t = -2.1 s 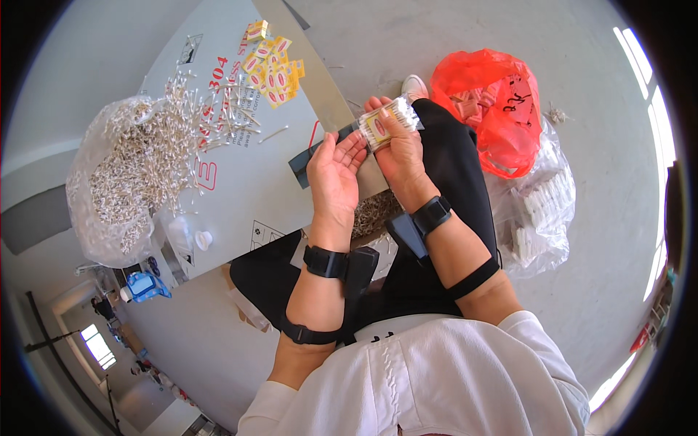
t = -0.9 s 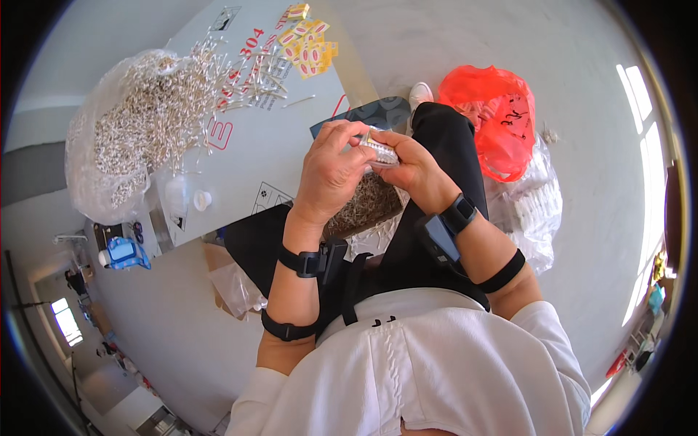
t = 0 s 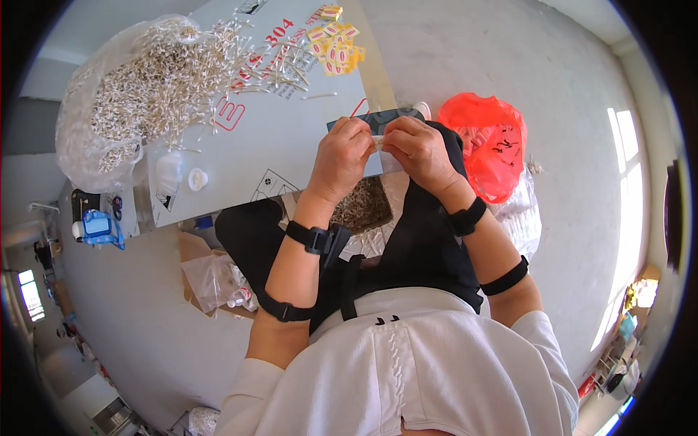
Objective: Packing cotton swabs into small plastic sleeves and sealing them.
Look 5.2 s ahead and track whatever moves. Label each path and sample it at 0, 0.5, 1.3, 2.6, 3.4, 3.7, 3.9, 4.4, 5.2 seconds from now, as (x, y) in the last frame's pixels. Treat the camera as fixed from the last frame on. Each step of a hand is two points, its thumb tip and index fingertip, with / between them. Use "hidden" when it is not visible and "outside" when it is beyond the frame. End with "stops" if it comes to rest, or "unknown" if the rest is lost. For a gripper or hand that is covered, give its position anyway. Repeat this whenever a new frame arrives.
clear sleeve of cotton swabs with yellow label: (377, 143) (368, 146) (361, 150) hidden (347, 147) (359, 145) stops
left hand: (371, 148)/(368, 141) (358, 148)/(355, 145) (353, 150)/(351, 148) (352, 142)/(349, 139) (341, 147)/(339, 146) (341, 148)/(338, 146) (343, 148)/(341, 146) (345, 145)/(343, 143) (357, 147)/(350, 147)
right hand: (389, 149)/(393, 144) (375, 151)/(383, 147) (371, 146)/(374, 140) (365, 142)/(368, 139) (354, 145)/(357, 139) (378, 144)/(380, 139) (392, 139)/(393, 135) (377, 137)/(380, 136) (366, 144)/(369, 140)

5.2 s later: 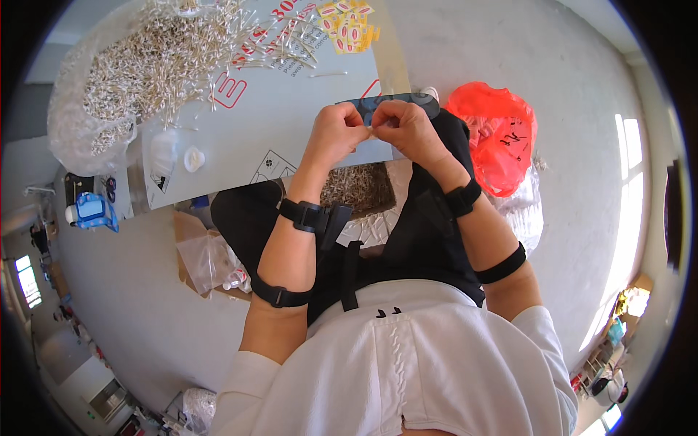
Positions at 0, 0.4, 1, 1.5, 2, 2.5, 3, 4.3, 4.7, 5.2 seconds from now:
clear sleeve of cotton swabs with yellow label: (370, 133) (371, 135) (365, 123) (359, 113) (356, 123) (355, 123) (357, 119) (332, 140) (370, 144) (364, 169)
left hand: (367, 131)/(359, 131) (364, 131)/(361, 126) (365, 135)/(361, 131) (345, 131)/(344, 127) (362, 164)/(367, 126) (373, 166)/(371, 124) (363, 157)/(363, 116) (314, 145)/(309, 145) (359, 198)/(345, 179) (390, 190)/(372, 157)
right hand: (378, 129)/(381, 124) (381, 132)/(379, 126) (378, 135)/(380, 128) (378, 126)/(380, 121) (374, 156)/(373, 148) (374, 160)/(372, 148) (373, 146)/(378, 140) (410, 131)/(416, 127) (365, 166)/(358, 152) (359, 184)/(351, 166)

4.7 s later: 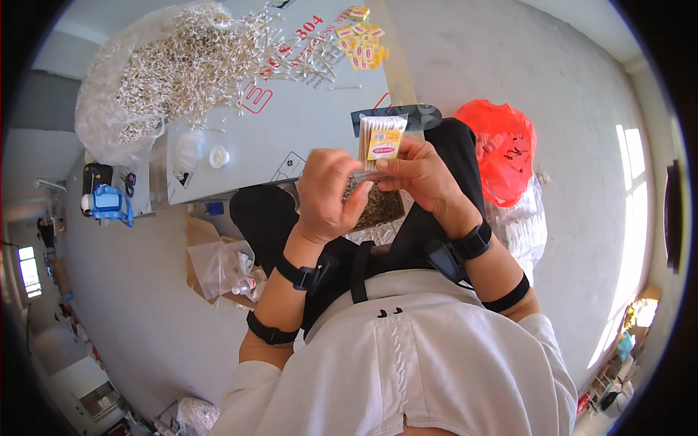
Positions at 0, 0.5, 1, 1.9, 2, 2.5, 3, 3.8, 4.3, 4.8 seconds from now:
clear sleeve of cotton swabs with yellow label: (382, 142) (377, 157) (377, 162) (378, 169) (378, 169) (379, 171) (378, 172) (376, 166) stops
left hand: (372, 186)/(360, 166) (399, 171)/(384, 143) (399, 174)/(387, 149) (402, 180)/(388, 153) (402, 180)/(388, 153) (403, 179)/(390, 155) (402, 182)/(388, 158) (390, 177)/(374, 155) (396, 174)/(379, 151) (389, 173)/(369, 152)
right hand: (377, 160)/(371, 150) (372, 172)/(366, 157) (372, 174)/(367, 154) (373, 174)/(365, 150) (373, 174)/(365, 149) (375, 174)/(366, 148) (369, 181)/(361, 157) (372, 174)/(367, 151) stops

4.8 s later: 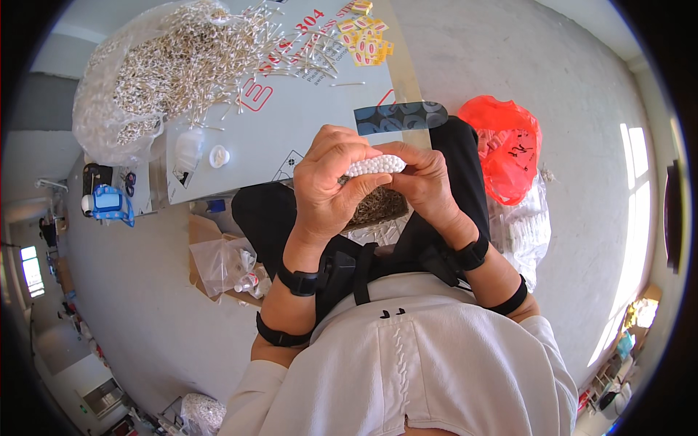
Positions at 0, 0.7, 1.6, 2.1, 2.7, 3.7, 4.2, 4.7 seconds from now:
clear sleeve of cotton swabs with yellow label: (375, 166) (373, 152) (381, 166) (384, 173) (384, 173) (385, 173) (386, 167) (378, 148)
left hand: (392, 178)/(372, 156) (361, 164)/(355, 134) (390, 182)/(374, 156) (392, 189)/(373, 162) (395, 188)/(373, 167) (377, 185)/(371, 166) (384, 182)/(375, 160) (382, 153)/(376, 141)
right hand: (373, 177)/(370, 157) (380, 156)/(374, 143) (389, 178)/(386, 151) (401, 188)/(393, 162) (397, 186)/(394, 164) (400, 183)/(399, 163) (396, 175)/(395, 158) (388, 155)/(385, 141)

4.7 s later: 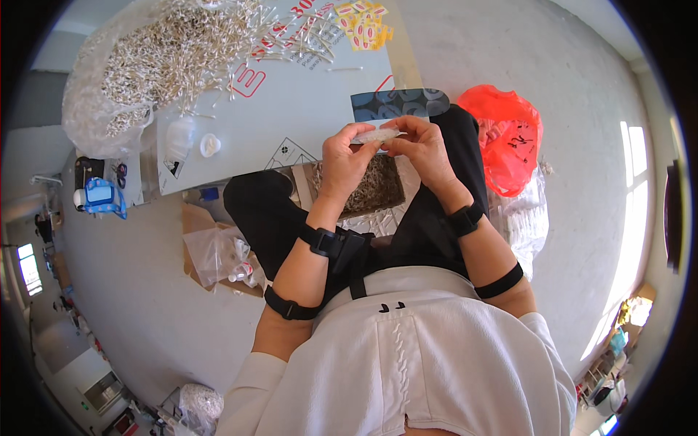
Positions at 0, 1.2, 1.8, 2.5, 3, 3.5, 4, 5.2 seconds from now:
left hand: (379, 141)/(374, 128) (373, 142)/(378, 133) (381, 139)/(382, 133) (372, 144)/(372, 128) (369, 138)/(367, 124) (366, 136)/(365, 123) (368, 139)/(366, 127) (364, 145)/(367, 135)

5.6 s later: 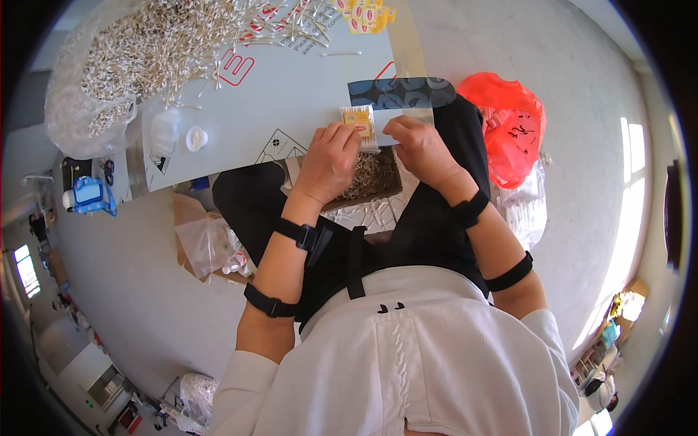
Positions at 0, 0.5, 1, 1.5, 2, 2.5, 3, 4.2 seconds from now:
clear sleeve of cotton swabs with yellow label: (359, 126) (360, 127) (362, 128) (362, 132) (395, 136) (402, 136) (406, 139) (416, 144)
left hand: (350, 155)/(359, 136) (405, 111)/(394, 73) (339, 113)/(322, 93) (376, 132)/(370, 110) (419, 152)/(411, 124) (420, 150)/(414, 123) (401, 151)/(407, 127) (402, 156)/(407, 124)
right hand: (399, 144)/(389, 132) (399, 157)/(398, 164) (370, 148)/(371, 159) (380, 161)/(376, 150) (395, 147)/(391, 123) (409, 152)/(410, 126) (423, 155)/(424, 133) (425, 155)/(428, 131)

